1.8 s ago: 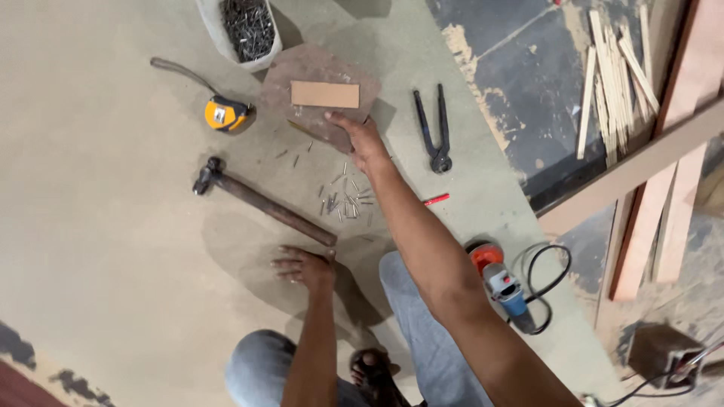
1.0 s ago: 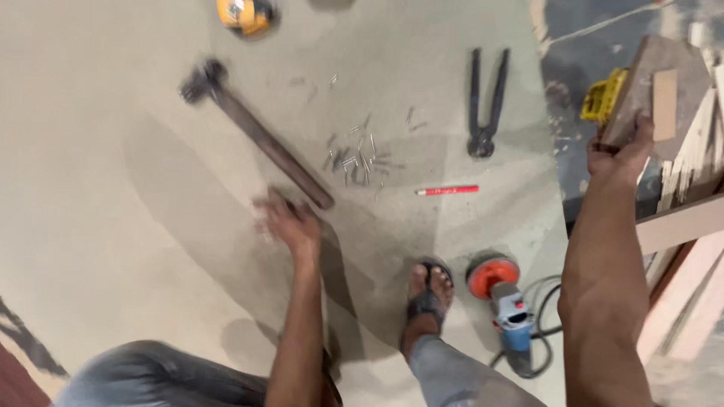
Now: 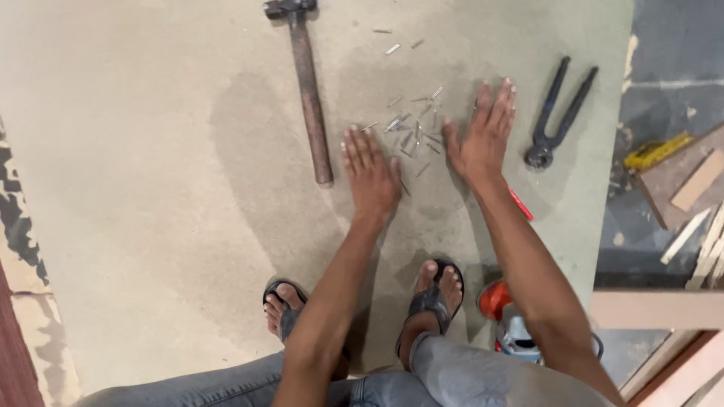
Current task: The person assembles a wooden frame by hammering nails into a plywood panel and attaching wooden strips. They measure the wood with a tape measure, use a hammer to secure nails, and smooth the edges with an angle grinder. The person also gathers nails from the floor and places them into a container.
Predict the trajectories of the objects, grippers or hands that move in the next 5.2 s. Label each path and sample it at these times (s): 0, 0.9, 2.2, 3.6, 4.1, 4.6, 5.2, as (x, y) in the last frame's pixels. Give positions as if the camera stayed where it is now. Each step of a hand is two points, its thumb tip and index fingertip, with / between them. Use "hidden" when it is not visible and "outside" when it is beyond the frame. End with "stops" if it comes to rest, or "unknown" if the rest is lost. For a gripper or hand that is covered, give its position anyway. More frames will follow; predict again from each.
bunch of loose nails: (413, 130) (408, 134) (416, 137) (409, 130) (409, 130) (416, 112) (422, 100)
left hand: (395, 155)/(370, 124) (378, 146)/(369, 108) (384, 148)/(380, 114) (375, 147)/(368, 112) (380, 149)/(379, 113) (384, 134)/(384, 97) (381, 122)/(384, 87)
right hand: (447, 122)/(487, 86) (397, 58)/(399, 38) (417, 158)/(439, 110) outside (429, 67)/(441, 39) (405, 115)/(434, 88) (415, 120)/(417, 87)

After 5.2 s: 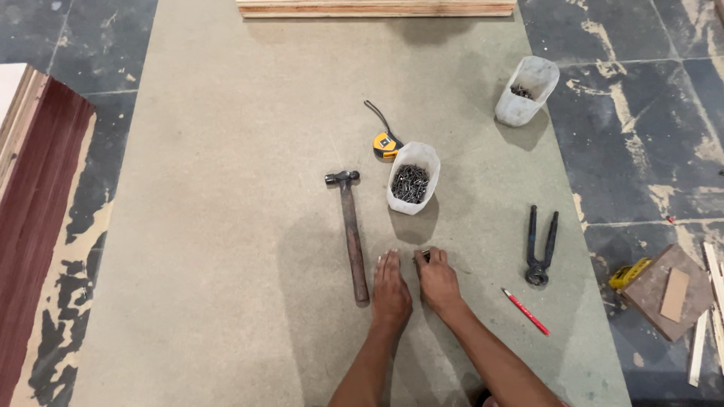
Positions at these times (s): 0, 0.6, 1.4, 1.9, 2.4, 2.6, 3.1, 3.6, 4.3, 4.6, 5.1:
bunch of loose nails: (425, 256) (435, 266) (431, 273) (424, 274) (417, 274) (422, 274) (434, 274) (432, 278) (437, 273) (426, 192) (429, 282)
left hand: (397, 278)/(395, 252) (395, 285)/(394, 258) (397, 283)/(394, 254) (393, 280)/(391, 253) (391, 278)/(388, 254) (383, 275)/(378, 251) (383, 285)/(382, 261) stops
right hand: (423, 274)/(418, 251) (434, 261)/(434, 255) (439, 169)/(435, 161) (413, 292)/(414, 253) (414, 278)/(415, 268) (416, 275)/(416, 263) (436, 268)/(431, 259) (447, 300)/(420, 276) (437, 274)/(434, 268) (431, 203)/(429, 197) (441, 219)/(441, 217)

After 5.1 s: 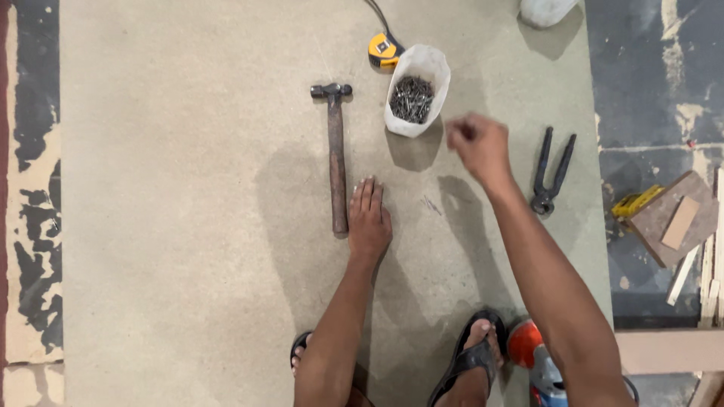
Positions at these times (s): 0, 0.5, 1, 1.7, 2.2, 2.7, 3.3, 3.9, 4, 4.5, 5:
ball-peen hammer: (336, 158) (336, 158) (336, 158) (336, 158) (336, 158) (412, 168) (520, 109) (525, 134) (518, 138) (520, 192) (605, 93)
red pencil: (534, 243) (534, 243) (534, 243) (534, 243) (534, 243) (534, 243) (534, 243) (534, 243) (534, 243) (544, 230) (582, 188)
white plastic container full of nails: (416, 92) (416, 92) (416, 92) (416, 92) (427, 98) (545, 120) (692, 100) (673, 120) stops
black metal pincers: (551, 174) (551, 174) (551, 174) (551, 174) (551, 174) (551, 174) (551, 174) (604, 136) (631, 126) (633, 139) (633, 139)
left hand: (381, 208)/(378, 183) (383, 212)/(380, 188) (384, 211)/(382, 188) (384, 214)/(381, 191) (393, 212)/(390, 189) (393, 197)/(367, 187) (468, 189)/(447, 164) (470, 194)/(447, 171) (465, 196)/(442, 176) (479, 222)/(473, 228) (499, 149)/(482, 132)
right hand: (451, 136)/(450, 134) (420, 216)/(429, 201) (419, 213)/(426, 201) (442, 102)/(448, 98) (442, 116)/(446, 119) (590, 133)/(572, 132) (681, 112)/(670, 113) (594, 153)/(626, 133) (613, 145)/(634, 132) (539, 240)/(536, 228) (562, 189)/(574, 180)

